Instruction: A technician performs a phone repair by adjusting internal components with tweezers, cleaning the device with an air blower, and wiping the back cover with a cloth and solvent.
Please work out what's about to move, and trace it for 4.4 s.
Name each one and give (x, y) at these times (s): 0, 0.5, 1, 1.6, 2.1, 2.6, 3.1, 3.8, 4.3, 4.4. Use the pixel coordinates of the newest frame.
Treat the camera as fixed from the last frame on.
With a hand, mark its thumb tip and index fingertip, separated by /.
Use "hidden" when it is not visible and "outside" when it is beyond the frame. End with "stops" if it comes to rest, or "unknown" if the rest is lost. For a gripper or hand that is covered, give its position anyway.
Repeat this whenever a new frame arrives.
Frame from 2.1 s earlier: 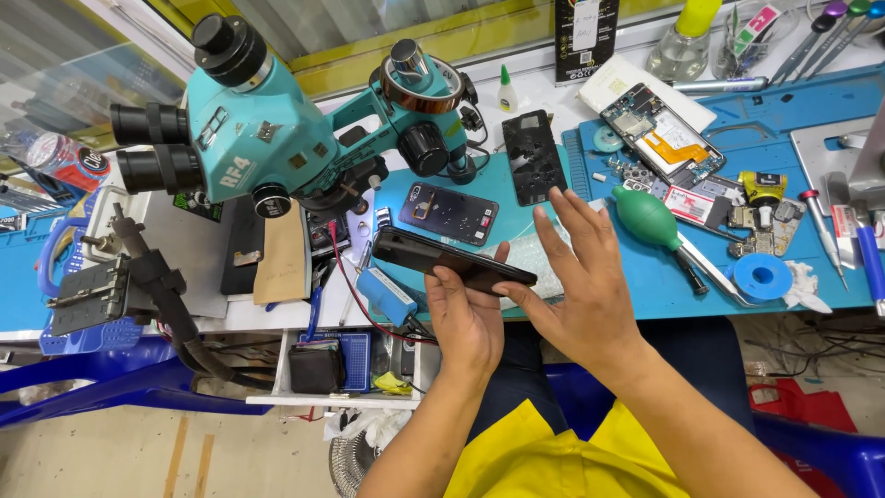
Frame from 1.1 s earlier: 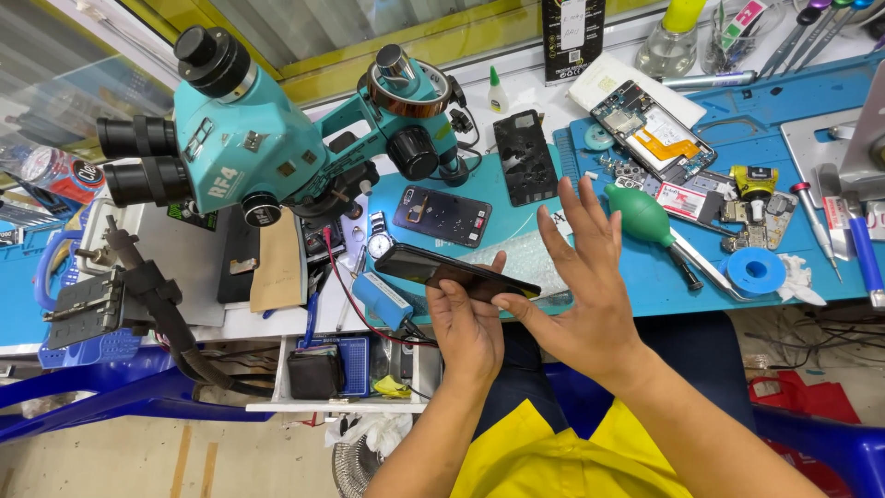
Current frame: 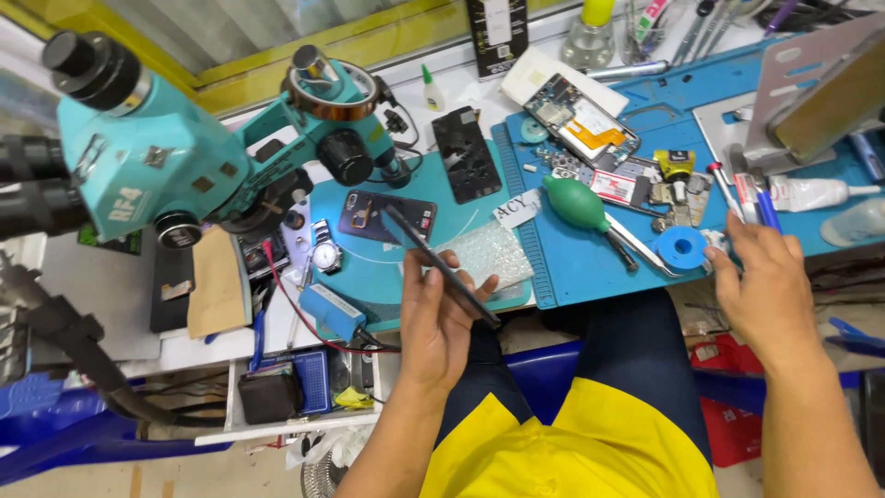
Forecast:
black smartphone with open back: (440, 266) (435, 267) (431, 271) (449, 278) (472, 259) (483, 251) (489, 245) (498, 280) stops
small crumpled white tissue: (715, 246) (753, 247) (777, 266) hidden hidden hidden hidden hidden hidden hidden
left hand: (436, 272)/(434, 261) (420, 267)/(430, 222) (392, 262)/(467, 211) (421, 277)/(485, 212) (467, 258)/(452, 220) (487, 259)/(456, 214) (494, 261)/(460, 210) (467, 274)/(521, 228) (514, 275)/(492, 252) (514, 273)/(492, 259)
right hand: (714, 254)/(729, 215) (751, 247)/(747, 232) (796, 248)/(775, 277) (635, 288)/(625, 321) (584, 272)/(561, 265) (531, 289)/(527, 285) (535, 284)/(537, 299) (536, 297)/(550, 328) (528, 292)/(546, 320) (530, 290)/(533, 311)

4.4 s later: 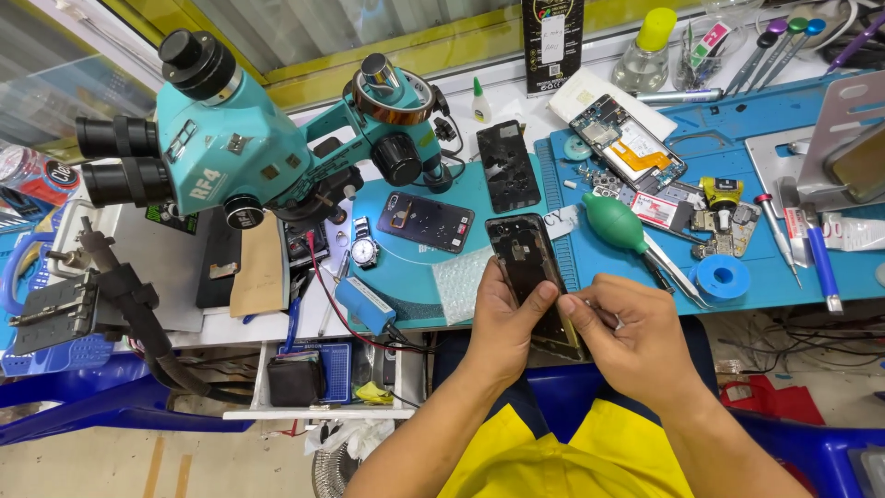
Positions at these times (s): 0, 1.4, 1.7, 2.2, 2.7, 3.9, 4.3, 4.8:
black smartphone with open back: (535, 285) (528, 267) (534, 271) (531, 276) (532, 280) (510, 288) (500, 278) (509, 281)
left hand: (550, 281)/(529, 266) (552, 274)/(525, 263) (552, 281)/(524, 266) (551, 285)/(523, 273) (548, 288)/(522, 278) (525, 294)/(498, 279) (512, 278)/(483, 267) (511, 283)/(498, 259)
right hand: (565, 298)/(567, 319) (572, 278)/(570, 270) (576, 276)/(564, 266) (565, 270)/(563, 268) (570, 265)/(572, 270) (634, 243)/(636, 244) (626, 308)/(612, 297) (596, 277)/(614, 293)

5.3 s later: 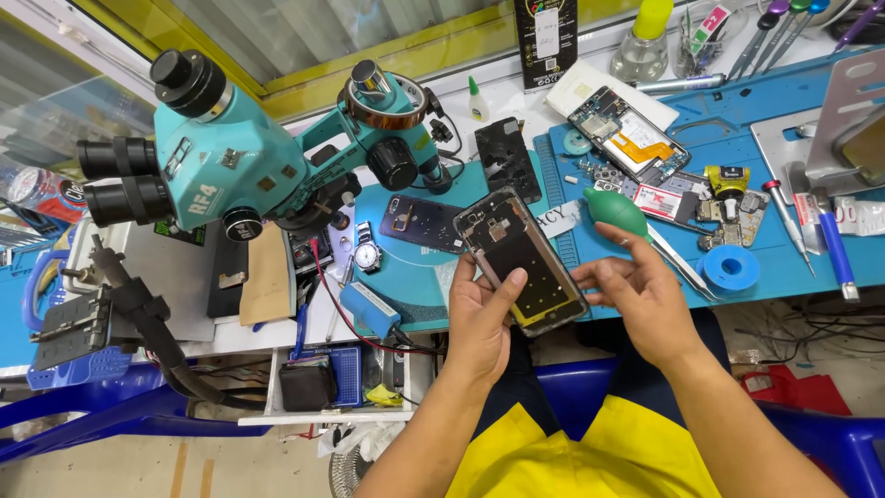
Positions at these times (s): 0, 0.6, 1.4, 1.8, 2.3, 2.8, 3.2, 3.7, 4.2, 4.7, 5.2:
black smartphone with open back: (520, 261) (575, 330) (533, 282) (531, 283) (529, 285) (528, 285) (533, 295) (506, 279) (514, 282) (539, 299) (543, 264)
left hand: (519, 270)/(496, 251) (554, 340)/(570, 310) (548, 298)/(519, 260) (548, 301)/(520, 263) (549, 301)/(521, 271) (550, 296)/(522, 275) (552, 299)/(526, 273) (514, 290)/(492, 256) (506, 283)/(495, 252) (530, 309)/(548, 294) (497, 279)/(438, 225)
right hand: (603, 266)/(600, 225) (584, 285)/(613, 183) (586, 302)/(588, 243) (584, 299)/(591, 239) (581, 297)/(596, 227) (582, 301)/(593, 236) (600, 263)/(605, 238) (644, 311)/(584, 260) (620, 258)/(619, 255) (639, 266)/(591, 247) (583, 297)/(618, 206)

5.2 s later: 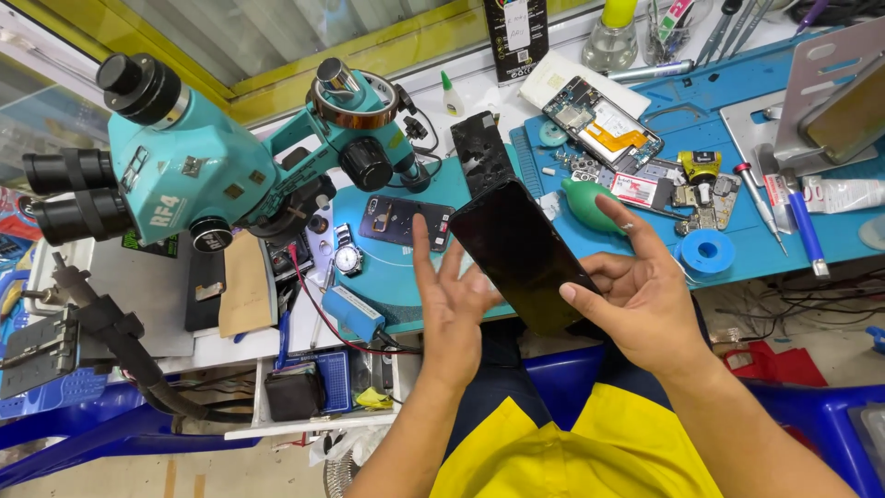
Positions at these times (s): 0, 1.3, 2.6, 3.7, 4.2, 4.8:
black smartphone with open back: (526, 257) (469, 269) (445, 281) (409, 325) (384, 322) (425, 301)
white cleaning cloth: hidden hidden (863, 395) (476, 290) (480, 296) (507, 267)
left hand: (480, 275)/(417, 223) (498, 286)/(442, 231) (478, 298)/(410, 244) (431, 335)/(375, 286) (414, 340)/(342, 286) (446, 317)/(394, 263)
right hand: (566, 288)/(596, 196) (654, 385)/(628, 327) (861, 433)/(866, 420) (475, 301)/(480, 275) (495, 266)/(493, 260) (796, 251)/(802, 245)

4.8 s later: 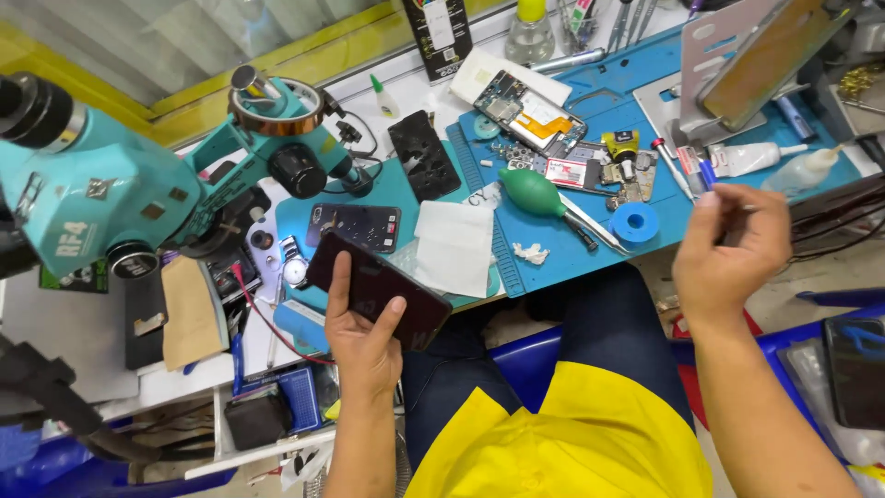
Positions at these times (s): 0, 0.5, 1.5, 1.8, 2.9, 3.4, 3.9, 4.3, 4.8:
black smartphone with open back: (378, 290) (327, 333) (395, 295) (403, 277) (551, 255) (536, 243) (546, 247) (537, 250) (535, 248)
white cleaning cloth: (454, 248) (451, 248) (445, 263) (489, 238) (579, 259) (563, 233) (573, 246) (563, 250) (561, 248)
translucent solvent squeeze bottle: (801, 173) (801, 173) (801, 173) (801, 173) (801, 173) (810, 171) (739, 160) stops
left hand: (399, 302)/(342, 257) (357, 343)/(288, 303) (410, 305)/(357, 259) (423, 286)/(369, 238) (533, 245)/(550, 258) (549, 235)/(554, 242) (565, 238)/(564, 250) (556, 242)/(554, 251) (552, 241)/(551, 248)
right hand: (701, 198)/(705, 192) (455, 218)/(475, 205) (458, 260)/(461, 252) (506, 247)/(503, 209) (622, 254)/(586, 264) (774, 178)/(821, 162) (694, 159)/(689, 164) (694, 147)/(692, 155) (702, 148)/(695, 159)

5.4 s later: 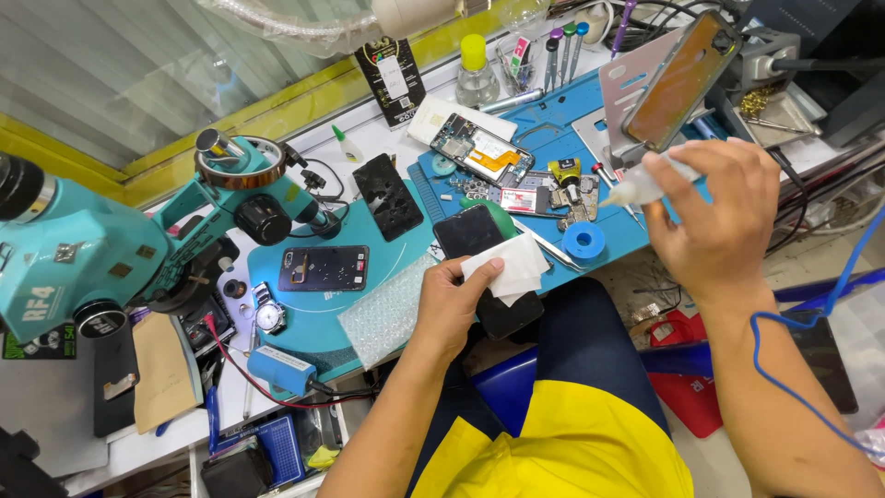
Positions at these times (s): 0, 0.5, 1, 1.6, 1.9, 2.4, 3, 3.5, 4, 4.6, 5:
black smartphone with open back: (488, 271) (481, 270) (484, 282) (419, 250) (409, 246) (399, 242) (399, 255) (398, 257) (389, 258) (388, 262) (382, 257)
white cleaning cloth: (509, 267) (499, 263) (546, 253) (553, 232) (481, 240) (471, 257) (517, 223) (460, 266) (498, 308) hidden hidden
translucent solvent squeeze bottle: (647, 181) (712, 178) (699, 187) stops
left hand: (499, 262)/(500, 276) (488, 264)/(495, 272) (496, 277)/(495, 273) (435, 257)/(402, 218) (439, 254)/(398, 213) (426, 248)/(377, 211) (426, 265)/(375, 226) (420, 268)/(374, 231) (406, 264)/(356, 229) (421, 270)/(358, 236) (408, 264)/(354, 228)
right hand: (661, 173)/(650, 162) (685, 191)/(736, 165) (575, 233)/(565, 241) (564, 226)/(561, 216) (498, 246)/(472, 241) (468, 280)/(461, 279) (508, 252)/(498, 249) (463, 282)/(445, 277) (493, 272)/(497, 308) (438, 256)/(461, 295) (416, 284)/(445, 290)

